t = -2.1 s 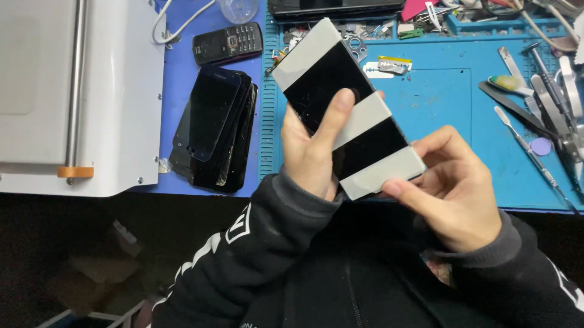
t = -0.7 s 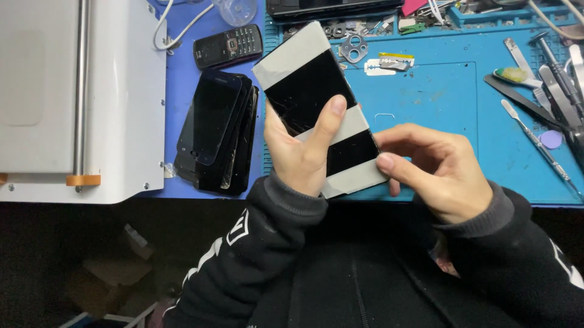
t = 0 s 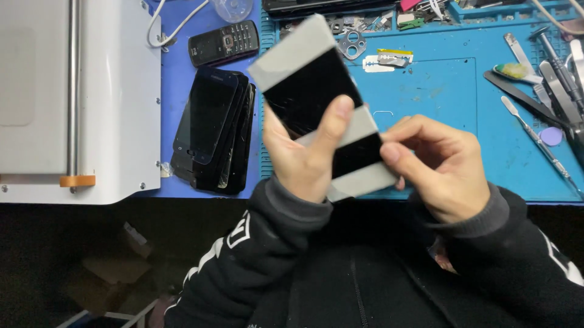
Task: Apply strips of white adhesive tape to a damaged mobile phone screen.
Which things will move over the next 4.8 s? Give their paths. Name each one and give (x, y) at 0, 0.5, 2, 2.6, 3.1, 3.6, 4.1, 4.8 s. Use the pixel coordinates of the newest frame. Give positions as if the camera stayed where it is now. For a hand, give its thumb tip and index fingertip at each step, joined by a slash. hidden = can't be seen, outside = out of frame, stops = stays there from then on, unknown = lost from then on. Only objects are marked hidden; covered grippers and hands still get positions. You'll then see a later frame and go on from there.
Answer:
black smartphone with white tape strips: (325, 110) (318, 111) (331, 114) (329, 116) (320, 109) (322, 113) (332, 113) (314, 105)
left hand: (350, 105)/(318, 75) (339, 103)/(309, 77) (352, 106)/(320, 76) (350, 100)/(312, 68) (342, 103)/(320, 84) (342, 103)/(314, 80) (348, 107)/(324, 82) (338, 99)/(316, 79)
right hand: (386, 146)/(388, 155) (378, 151)/(379, 153) (388, 156)/(392, 155) (387, 154)/(391, 159) (388, 159)/(383, 150) (386, 160)/(383, 150) (395, 125)/(388, 147) (383, 160)/(376, 150)

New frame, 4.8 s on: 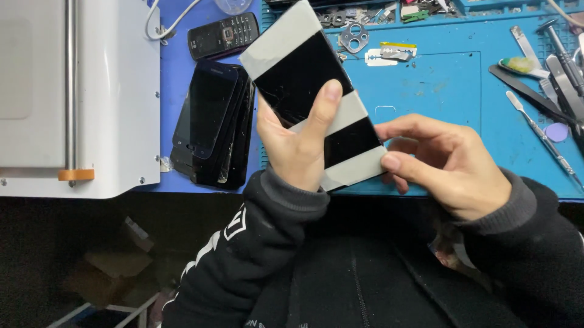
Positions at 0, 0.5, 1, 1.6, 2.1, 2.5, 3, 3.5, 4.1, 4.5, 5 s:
black smartphone with white tape strips: (316, 98) (331, 109) (324, 101) (331, 103) (328, 102) (328, 104) (329, 105) (325, 102) (328, 107) (314, 100) (323, 103)
left hand: (341, 93)/(318, 71) (342, 95)/(322, 71) (354, 100)/(317, 73) (358, 101)/(325, 73) (355, 99)/(326, 77) (353, 100)/(328, 81) (353, 101)/(327, 81) (351, 100)/(324, 76) (354, 103)/(327, 85) (345, 99)/(318, 77) (351, 101)/(325, 79)
right hand: (386, 155)/(379, 145) (415, 135)/(403, 128) (399, 154)/(400, 141) (397, 142)/(408, 139) (395, 140)/(407, 140) (394, 136)/(405, 134) (390, 133)/(402, 132) (390, 133)/(401, 133) (387, 131)/(398, 128) (384, 137)/(399, 139) (389, 138)/(398, 134)

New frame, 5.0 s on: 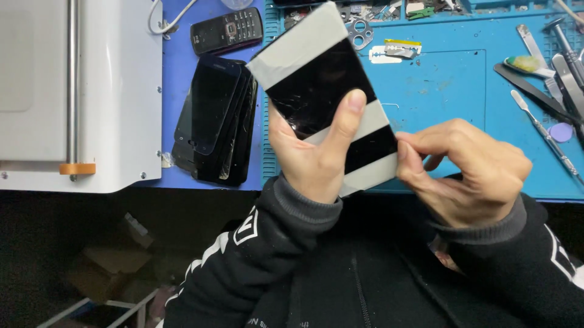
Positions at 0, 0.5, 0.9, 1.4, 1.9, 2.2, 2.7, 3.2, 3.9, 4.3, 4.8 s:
black smartphone with white tape strips: (329, 100) (324, 101) (347, 113) (349, 110) (365, 125) (361, 147) (375, 168) (376, 168) (358, 147) (368, 160) (367, 157)
left hand: (359, 99)/(332, 76) (341, 90)/(318, 69) (362, 101)/(345, 76) (376, 107)/(350, 77) (372, 115)/(349, 82) (342, 84)/(326, 77) (374, 112)/(348, 110) (374, 103)/(349, 100) (346, 78)/(324, 78) (368, 94)/(340, 90) (366, 95)/(338, 91)
right hand: (396, 138)/(407, 133) (439, 120)/(424, 115) (440, 101)/(417, 115) (408, 161)/(411, 159) (408, 137)/(408, 133) (404, 160)/(403, 153) (408, 136)/(418, 162) (405, 129)/(411, 149) (393, 135)/(393, 134) (393, 123)/(398, 135) (396, 123)/(399, 135)

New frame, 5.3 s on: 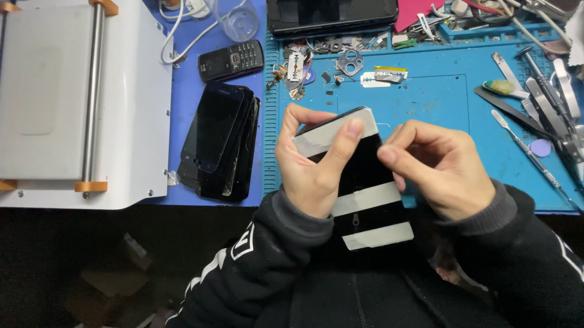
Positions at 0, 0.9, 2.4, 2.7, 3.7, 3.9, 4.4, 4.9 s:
black smartphone with white tape strips: (356, 179) (361, 188) (368, 191) (359, 188) (355, 180) (350, 172) stops
left hand: (353, 127)/(330, 126) (367, 140)/(339, 130) (377, 141)/(347, 131) (362, 129)/(337, 124) (336, 119)/(325, 119) (337, 118)/(318, 122) (343, 123)/(320, 126) (346, 124)/(323, 129)
right hand: (387, 157)/(389, 162) (392, 149)/(406, 170) (395, 140)/(404, 159) (386, 157)/(391, 159) (398, 172)/(392, 166) (400, 168)/(399, 159) (392, 162)/(396, 154) (387, 160)/(393, 150)

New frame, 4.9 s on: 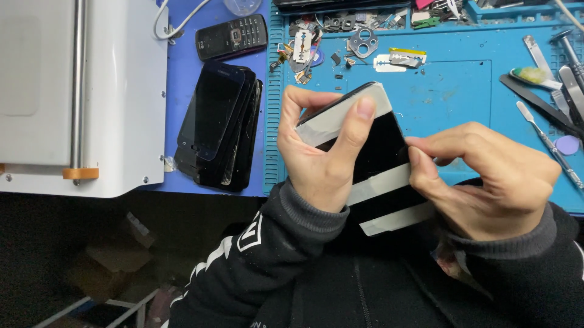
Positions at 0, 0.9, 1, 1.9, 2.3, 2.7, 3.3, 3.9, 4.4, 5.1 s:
black smartphone with white tape strips: (370, 163) (374, 165) (378, 169) (375, 166) (384, 173) (375, 168) (384, 170) (381, 174) stops
left hand: (366, 106)/(338, 110) (374, 109)/(346, 112) (376, 112)/(348, 115) (377, 112)/(349, 115) (383, 114)/(355, 118) (377, 112)/(349, 116) (382, 112)/(353, 112) (385, 117)/(355, 117) (380, 118)/(350, 118) (380, 114)/(351, 118)
right hand: (412, 149)/(420, 138) (410, 132)/(418, 123) (409, 129)/(417, 121) (413, 129)/(423, 125) (415, 124)/(426, 116) (410, 125)/(418, 117) (414, 124)/(425, 122) (411, 120)/(420, 113) (407, 120)/(418, 115) (405, 119)/(418, 113)

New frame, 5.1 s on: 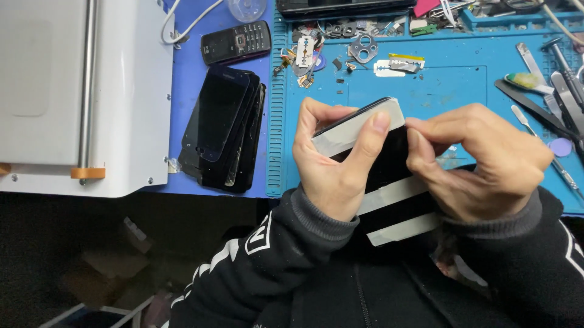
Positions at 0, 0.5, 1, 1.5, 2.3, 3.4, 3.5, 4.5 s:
black smartphone with white tape strips: (381, 175) (383, 175) (382, 176) (372, 169) (371, 167) (368, 169) (371, 173) (380, 179)
left hand: (384, 121)/(354, 123) (387, 122)/(356, 121) (386, 122)/(355, 122) (373, 115)/(344, 119) (372, 116)/(344, 118) (361, 110)/(339, 108) (368, 114)/(344, 111) (377, 121)/(361, 121)
right hand: (407, 126)/(420, 119) (412, 126)/(422, 118) (412, 128)/(423, 124) (406, 135)/(417, 131) (407, 141)/(417, 135) (411, 171)/(411, 140) (394, 192)/(403, 165) (428, 115)/(422, 104)

